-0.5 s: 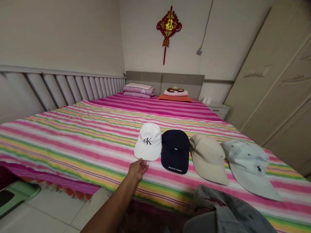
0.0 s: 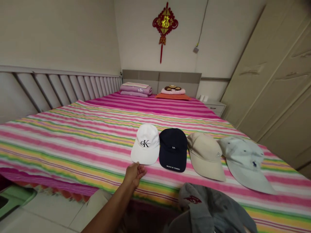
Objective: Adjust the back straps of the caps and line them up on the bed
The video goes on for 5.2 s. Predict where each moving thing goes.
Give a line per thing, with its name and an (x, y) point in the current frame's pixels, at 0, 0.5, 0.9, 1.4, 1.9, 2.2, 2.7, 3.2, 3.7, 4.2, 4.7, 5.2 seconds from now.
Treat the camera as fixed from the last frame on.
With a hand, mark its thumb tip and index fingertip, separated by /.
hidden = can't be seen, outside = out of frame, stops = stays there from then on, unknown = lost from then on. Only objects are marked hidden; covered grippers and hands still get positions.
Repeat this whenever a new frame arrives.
gray Always baseball cap: hidden (187, 212) (174, 220) (167, 232) outside outside outside outside outside outside outside outside
left hand: (139, 162)/(139, 164) (154, 179)/(164, 195) (152, 193)/(163, 184) (142, 183)/(150, 191) (155, 196)/(157, 196) (160, 204)/(162, 204) (167, 211)/(169, 210) (164, 205)/(164, 202) (166, 203)/(166, 202) (168, 209)/(168, 207) (168, 212)/(167, 211) (169, 213)/(169, 210)

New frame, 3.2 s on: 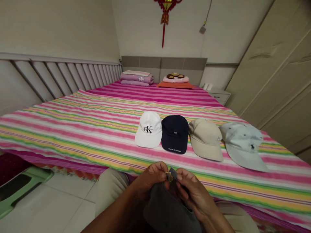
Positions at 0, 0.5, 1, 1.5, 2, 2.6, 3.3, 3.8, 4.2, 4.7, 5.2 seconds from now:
left hand: (167, 175)/(166, 174) (168, 173)/(168, 174) (170, 178)/(170, 177) (169, 181)/(169, 180) (171, 182)/(171, 180) (170, 183)/(170, 183) (174, 185)/(177, 183) (173, 188)/(174, 191) (175, 190)/(172, 190) (177, 187)/(172, 190) (174, 185)/(171, 189)
right hand: (176, 172)/(178, 182) (174, 177)/(176, 187) (174, 178)/(175, 182) (174, 178)/(176, 179) (171, 177)/(170, 180) (179, 176)/(177, 179) (184, 172)/(184, 178) (176, 179)/(178, 183) (176, 187)/(180, 191) (179, 185)/(178, 193) (184, 182)/(178, 179)

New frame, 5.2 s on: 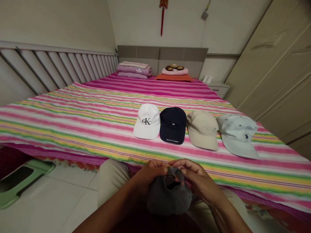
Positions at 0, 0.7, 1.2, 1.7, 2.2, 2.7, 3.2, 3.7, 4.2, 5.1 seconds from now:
gray Always baseball cap: (169, 194) (169, 195) (168, 196) (169, 199) (169, 198) (169, 198) (169, 199) (168, 196) (167, 188) (167, 193)
left hand: (170, 170)/(168, 174) (172, 172)/(169, 174) (172, 173)/(169, 176) (171, 176)/(170, 178) (174, 178)/(171, 181) (173, 176)/(172, 177) (175, 176)/(174, 177) (173, 174)/(173, 176) (168, 166)/(168, 168) (167, 171)/(169, 172)
right hand: (180, 168)/(175, 166) (176, 167)/(174, 166) (177, 175)/(177, 173) (176, 180)/(178, 177) (180, 181)/(180, 177) (175, 172)/(181, 175) (178, 176)/(179, 177) (175, 174)/(175, 167) (173, 171)/(173, 163) (167, 175)/(163, 166)

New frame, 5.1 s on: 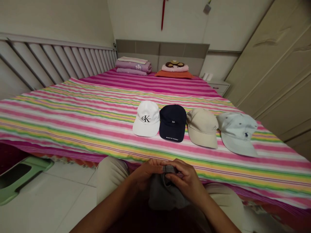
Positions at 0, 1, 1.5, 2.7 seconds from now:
gray Always baseball cap: (167, 191) (168, 187) (168, 192) (165, 173)
left hand: (167, 169)/(168, 170) (159, 166)/(156, 167) (170, 171)/(169, 173) (144, 145)/(148, 147)
right hand: (167, 173)/(163, 164) (172, 168)/(171, 165) (175, 167)/(178, 175) (196, 161)/(187, 160)

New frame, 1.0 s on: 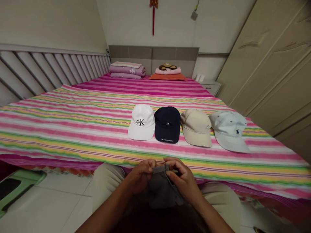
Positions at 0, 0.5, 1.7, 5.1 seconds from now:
gray Always baseball cap: (163, 190) (163, 196) (160, 177) hidden
left hand: (153, 169)/(151, 171) (164, 174)/(164, 176) (138, 149)/(142, 151) unknown
right hand: (167, 170)/(166, 168) (169, 170)/(172, 178) (189, 162)/(181, 161) unknown

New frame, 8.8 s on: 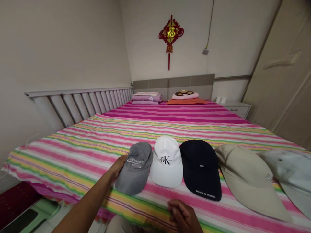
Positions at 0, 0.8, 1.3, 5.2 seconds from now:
gray Always baseball cap: (135, 167) (135, 166) (137, 166) (142, 171)
left hand: (130, 154)/(130, 157) (137, 151)/(137, 153) (141, 154)/(140, 155) (133, 205)/(132, 191)
right hand: (173, 207)/(168, 205) (173, 209)/(168, 210) (173, 208)/(168, 212) outside

